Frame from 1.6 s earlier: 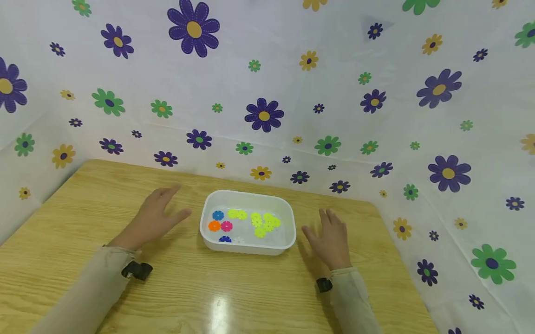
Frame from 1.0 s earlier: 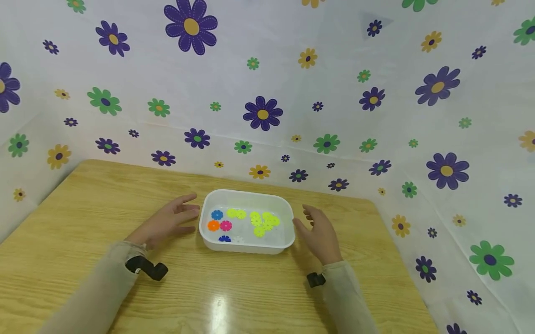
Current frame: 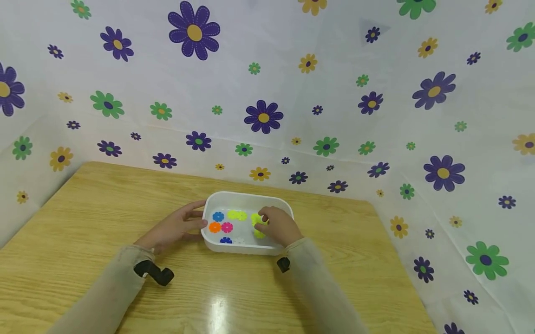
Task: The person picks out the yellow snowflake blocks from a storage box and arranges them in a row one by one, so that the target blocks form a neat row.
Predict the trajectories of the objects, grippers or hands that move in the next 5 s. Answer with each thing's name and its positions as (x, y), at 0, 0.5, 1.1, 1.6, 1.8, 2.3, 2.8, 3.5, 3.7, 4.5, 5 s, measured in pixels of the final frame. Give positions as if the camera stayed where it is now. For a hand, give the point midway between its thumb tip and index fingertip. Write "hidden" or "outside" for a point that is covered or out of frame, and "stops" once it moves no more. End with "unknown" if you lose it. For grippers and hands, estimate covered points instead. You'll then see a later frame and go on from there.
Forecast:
yellow snowflake block: hidden hidden (252, 227) (253, 224) (251, 220) (263, 214) (294, 208) (305, 227) (302, 230) (298, 235) (297, 236)
right hand: (258, 219) (257, 224) (255, 226) (255, 220) (257, 217) (267, 211) (297, 204) (309, 222) (307, 225) (301, 229) (301, 229)

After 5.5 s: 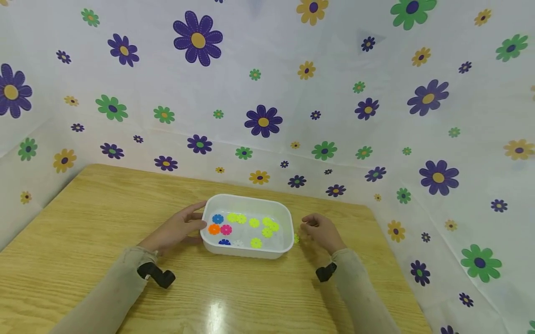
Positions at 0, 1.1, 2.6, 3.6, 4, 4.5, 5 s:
yellow snowflake block: (254, 223) (254, 223) (251, 229) (255, 224) (293, 216) (305, 235) (303, 238)
right hand: (302, 222) (260, 217) (253, 228) (260, 218) (295, 211) (308, 230) (306, 233)

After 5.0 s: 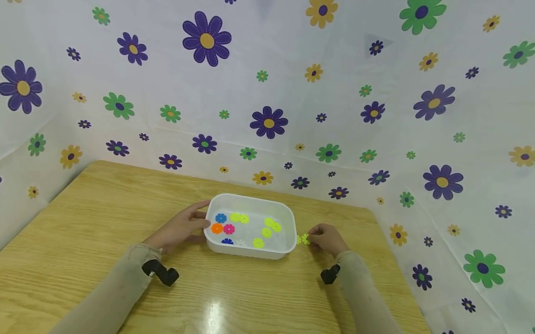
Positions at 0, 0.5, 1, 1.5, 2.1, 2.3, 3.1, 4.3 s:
yellow snowflake block: (258, 243) (258, 243) (258, 243) (258, 243) (258, 243) (256, 243) (257, 240) (284, 212)
right hand: (309, 235) (309, 235) (303, 217) (270, 222) (260, 239) (258, 239) (259, 235) (287, 209)

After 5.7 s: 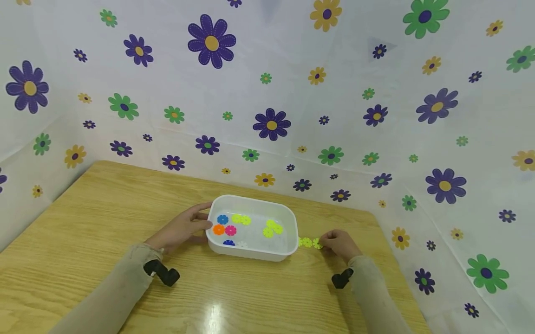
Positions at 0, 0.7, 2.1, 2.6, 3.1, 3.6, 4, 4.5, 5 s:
yellow snowflake block: (268, 233) (268, 233) (268, 233) (268, 233) (262, 236) (258, 231) (285, 223) (327, 241) (326, 246)
right hand: (320, 239) (319, 239) (277, 218) (270, 230) (263, 234) (263, 226) (288, 219) (328, 235) (328, 241)

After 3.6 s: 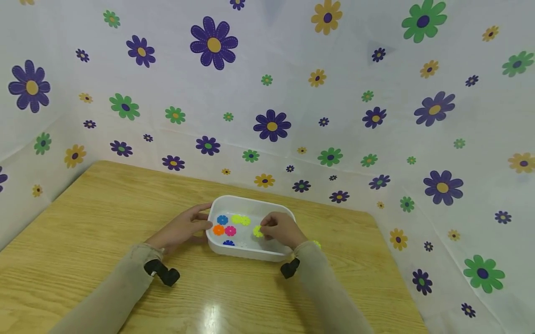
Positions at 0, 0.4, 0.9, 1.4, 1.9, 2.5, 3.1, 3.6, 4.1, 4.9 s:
yellow snowflake block: (258, 231) (284, 223) (326, 241) (325, 247) stops
right hand: (263, 227) (288, 220) (327, 236) (327, 242) (327, 243) (328, 244) (328, 234) (290, 214) (257, 220) (246, 226)

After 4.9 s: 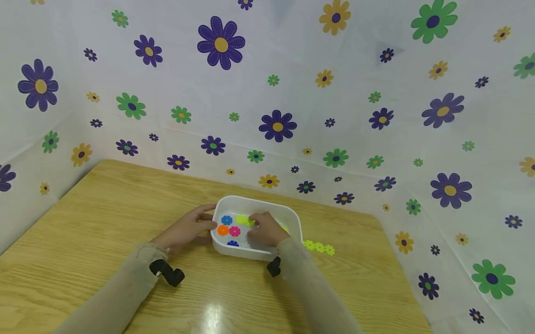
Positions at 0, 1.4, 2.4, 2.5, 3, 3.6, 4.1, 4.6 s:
yellow snowflake block: (249, 222) (256, 231) (297, 224) (303, 225) (330, 239) (343, 249) stops
right hand: (250, 226) (260, 228) (300, 219) (306, 221) (332, 233) (344, 243) stops

